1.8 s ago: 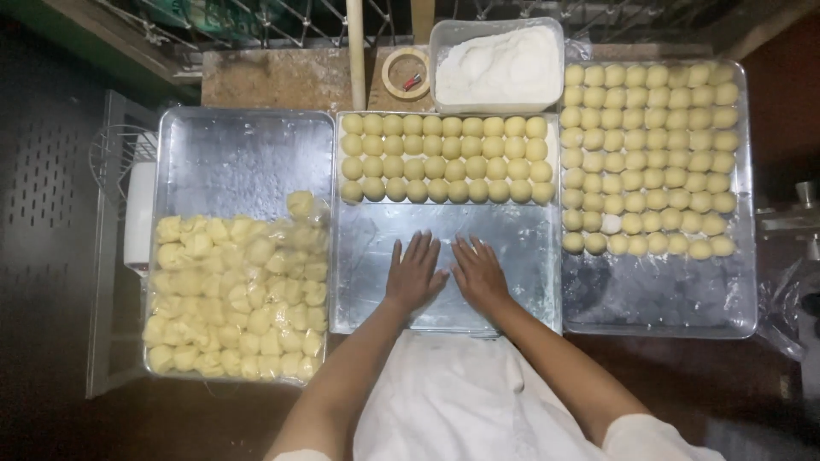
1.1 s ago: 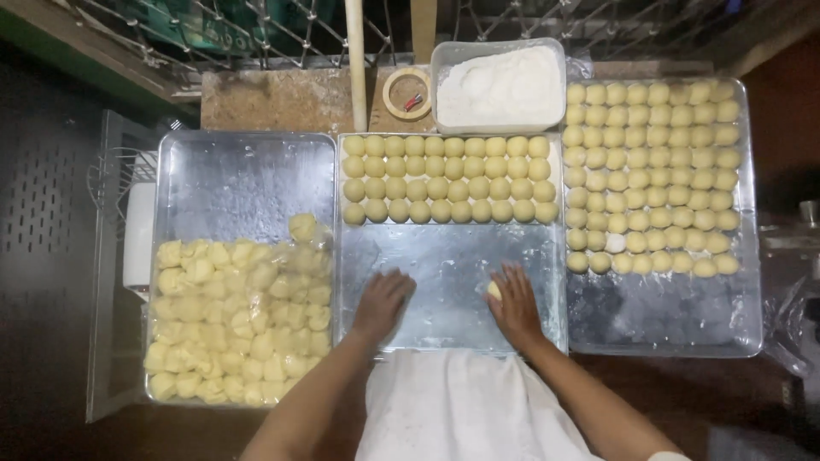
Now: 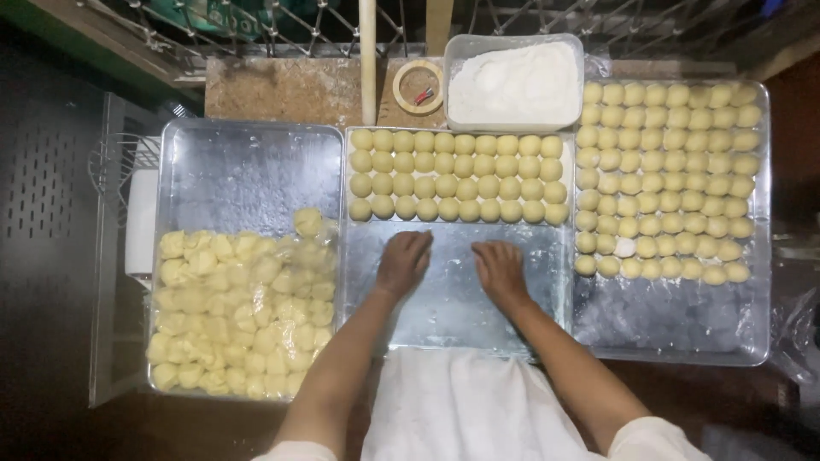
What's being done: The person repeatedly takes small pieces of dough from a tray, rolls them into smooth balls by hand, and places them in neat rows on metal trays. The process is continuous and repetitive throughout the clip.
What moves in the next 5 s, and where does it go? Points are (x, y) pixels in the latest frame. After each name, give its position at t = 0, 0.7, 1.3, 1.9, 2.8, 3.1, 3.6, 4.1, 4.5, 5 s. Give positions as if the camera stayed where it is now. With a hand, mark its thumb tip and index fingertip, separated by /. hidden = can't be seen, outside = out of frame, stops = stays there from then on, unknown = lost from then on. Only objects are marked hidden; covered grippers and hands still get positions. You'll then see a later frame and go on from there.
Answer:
left hand: (427, 260)/(430, 245) (427, 277)/(427, 259) (402, 273)/(402, 262) (434, 282)/(432, 275) (415, 271)/(419, 260) (428, 272)/(432, 261) (425, 288)/(428, 280) (391, 270)/(391, 258) (431, 280)/(427, 274) (430, 268)/(427, 268)
right hand: (478, 268)/(474, 256) (474, 284)/(468, 269) (500, 275)/(500, 262) (470, 281)/(471, 264) (496, 274)/(500, 258) (487, 292)/(506, 269) (492, 291)/(514, 266) (484, 285)/(486, 283) (485, 301)/(526, 267) (492, 297)/(525, 267)

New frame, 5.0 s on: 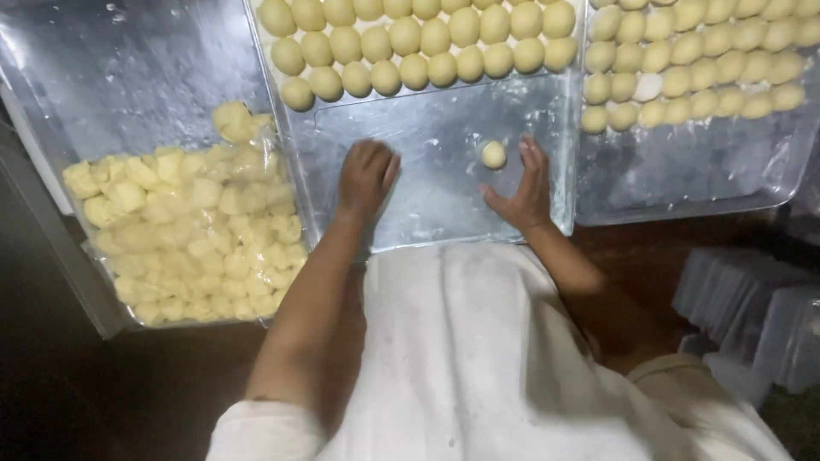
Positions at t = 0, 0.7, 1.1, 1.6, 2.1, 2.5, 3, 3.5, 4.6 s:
small yellow dough ball: hidden hidden hidden (399, 173) (442, 142) (432, 149) (420, 164) (422, 208) (433, 198)
left hand: (407, 163)/(403, 163) (420, 199)/(417, 195) (325, 180)/(333, 163) (342, 201)/(345, 187) (386, 183)/(374, 168) (434, 177)/(398, 125) (432, 185)/(411, 143) (427, 214)/(424, 175) (432, 202)/(435, 166)
right hand: (485, 188)/(526, 147) (481, 192)/(522, 152) (392, 216)/(377, 193) (395, 204)/(384, 177) (456, 135)/(432, 122) (447, 134)/(419, 124) (431, 173)/(425, 155) (438, 213)/(427, 195) (450, 209)/(445, 192)

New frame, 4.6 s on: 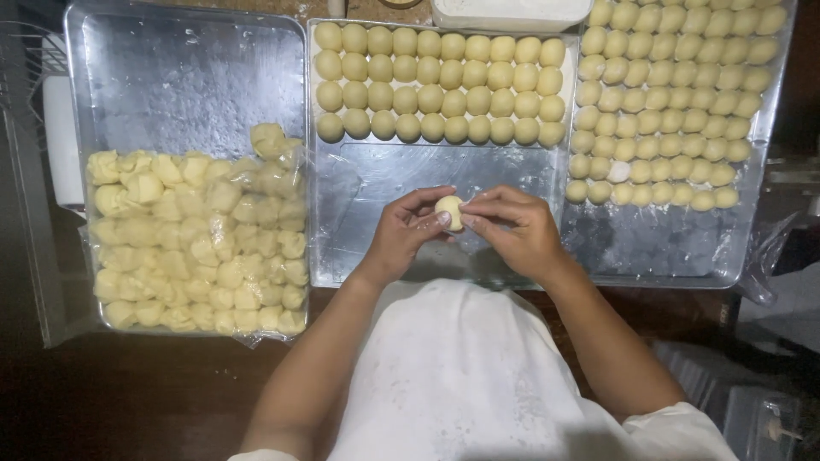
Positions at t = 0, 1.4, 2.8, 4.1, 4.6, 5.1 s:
small yellow dough ball: (489, 206) (489, 206) (489, 206) (492, 209) (508, 237) (491, 251)
small yellow dough ball: (450, 213) (518, 118) (599, 147) (574, 220) stops
left hand: (448, 216)/(452, 190) (550, 108)/(556, 92) (637, 164)/(656, 147) (479, 240)/(479, 207) (529, 275)/(533, 241) (503, 269)/(510, 246)
right hand: (466, 220)/(464, 205) (544, 111)/(541, 102) (616, 285)/(631, 277) (510, 224)/(511, 202) (540, 260)/(540, 223) (520, 286)/(520, 265)

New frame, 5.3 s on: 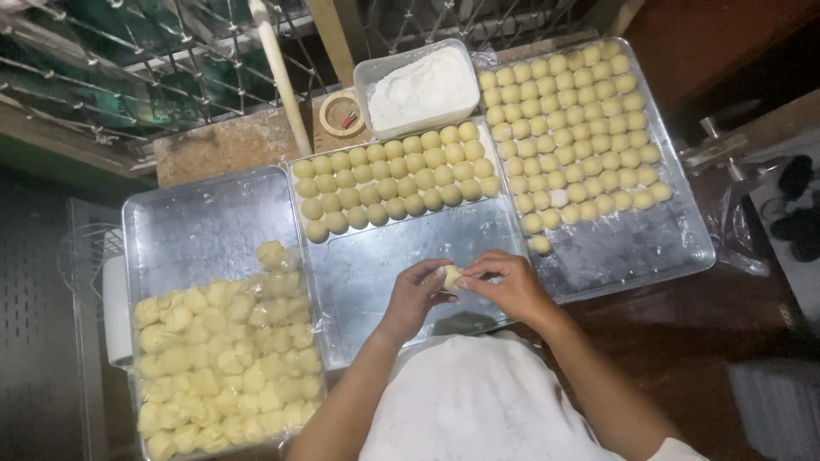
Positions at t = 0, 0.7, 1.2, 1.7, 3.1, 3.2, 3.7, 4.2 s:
small yellow dough ball: (450, 277) (448, 279) (455, 265) (473, 242) hidden hidden (494, 128) (558, 243)
left hand: (447, 269)/(454, 263) (445, 265)/(456, 263) (461, 257)/(468, 253) (488, 241)/(485, 229) (472, 83)/(462, 93) (472, 90)/(467, 89) (511, 131)/(517, 110) (565, 258)/(583, 240)
right hand: (464, 286)/(463, 275) (466, 284)/(457, 271) (473, 263)/(470, 257) (503, 233)/(501, 228) (548, 251)/(560, 238) (549, 251)/(561, 238) (571, 279)/(586, 269) (582, 281)/(599, 271)

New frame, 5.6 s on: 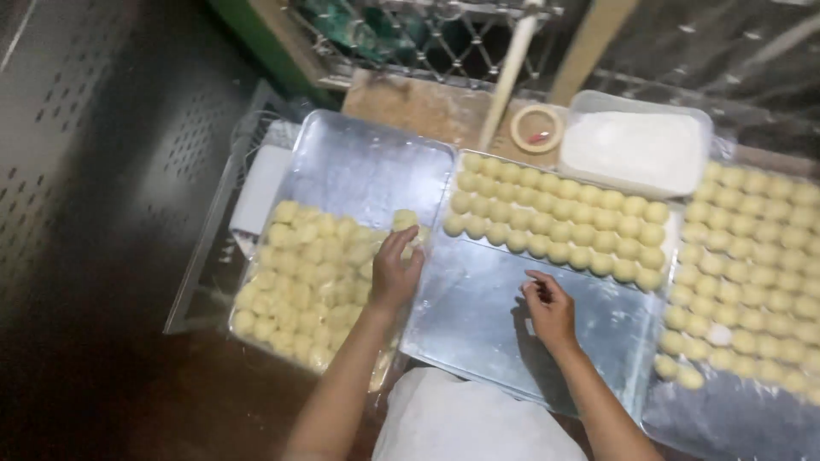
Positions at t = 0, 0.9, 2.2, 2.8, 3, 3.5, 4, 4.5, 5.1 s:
yellow dough piece: (405, 223) (394, 230) (457, 259) (523, 323) (517, 310) hidden hidden hidden hidden
yellow dough piece: hidden hidden (497, 276) (595, 350) (596, 344) (594, 336) (586, 349) hidden hidden
left hand: (419, 250)/(421, 229) (392, 244)/(402, 222) (471, 279)/(477, 257) (525, 335)/(532, 306) (531, 334)/(526, 315) (522, 311)/(514, 282) (518, 320)/(515, 295) (523, 336)/(529, 313) (523, 318)/(532, 304)
right hand: (531, 288)/(529, 275) (394, 259)/(408, 249) (483, 286)/(485, 271) (591, 364)/(595, 331) (582, 364)/(589, 332) (589, 335)/(597, 315) (583, 345)/(589, 322) (572, 350)/(574, 328) (564, 326)/(561, 312)

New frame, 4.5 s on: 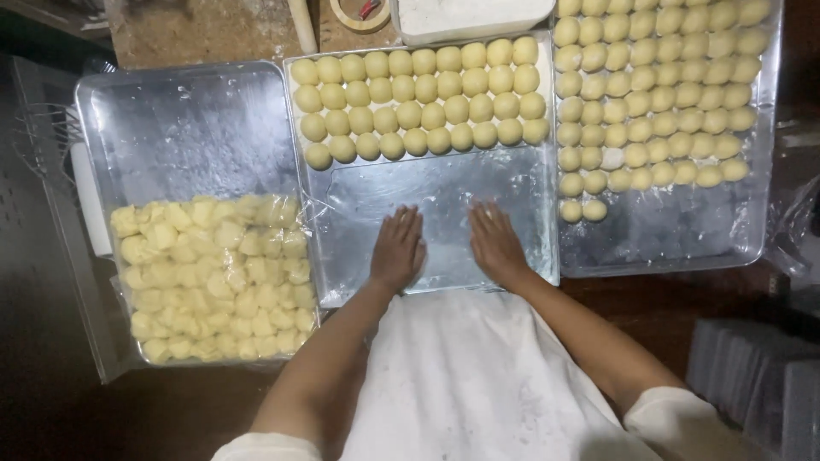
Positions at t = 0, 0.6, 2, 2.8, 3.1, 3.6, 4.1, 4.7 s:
left hand: (420, 240)/(420, 215) (418, 220)/(421, 202) (391, 227)/(391, 214) (398, 233)/(401, 218) (390, 224)/(392, 212) (410, 233)/(411, 221) (405, 214)/(399, 199) (353, 225)/(341, 207)
right hand: (472, 235)/(470, 211) (462, 212)/(456, 198) (481, 222)/(479, 210) (473, 227)/(469, 207) (481, 218)/(479, 199) (469, 223)/(470, 202) (456, 217)/(468, 200) (472, 220)/(474, 218)

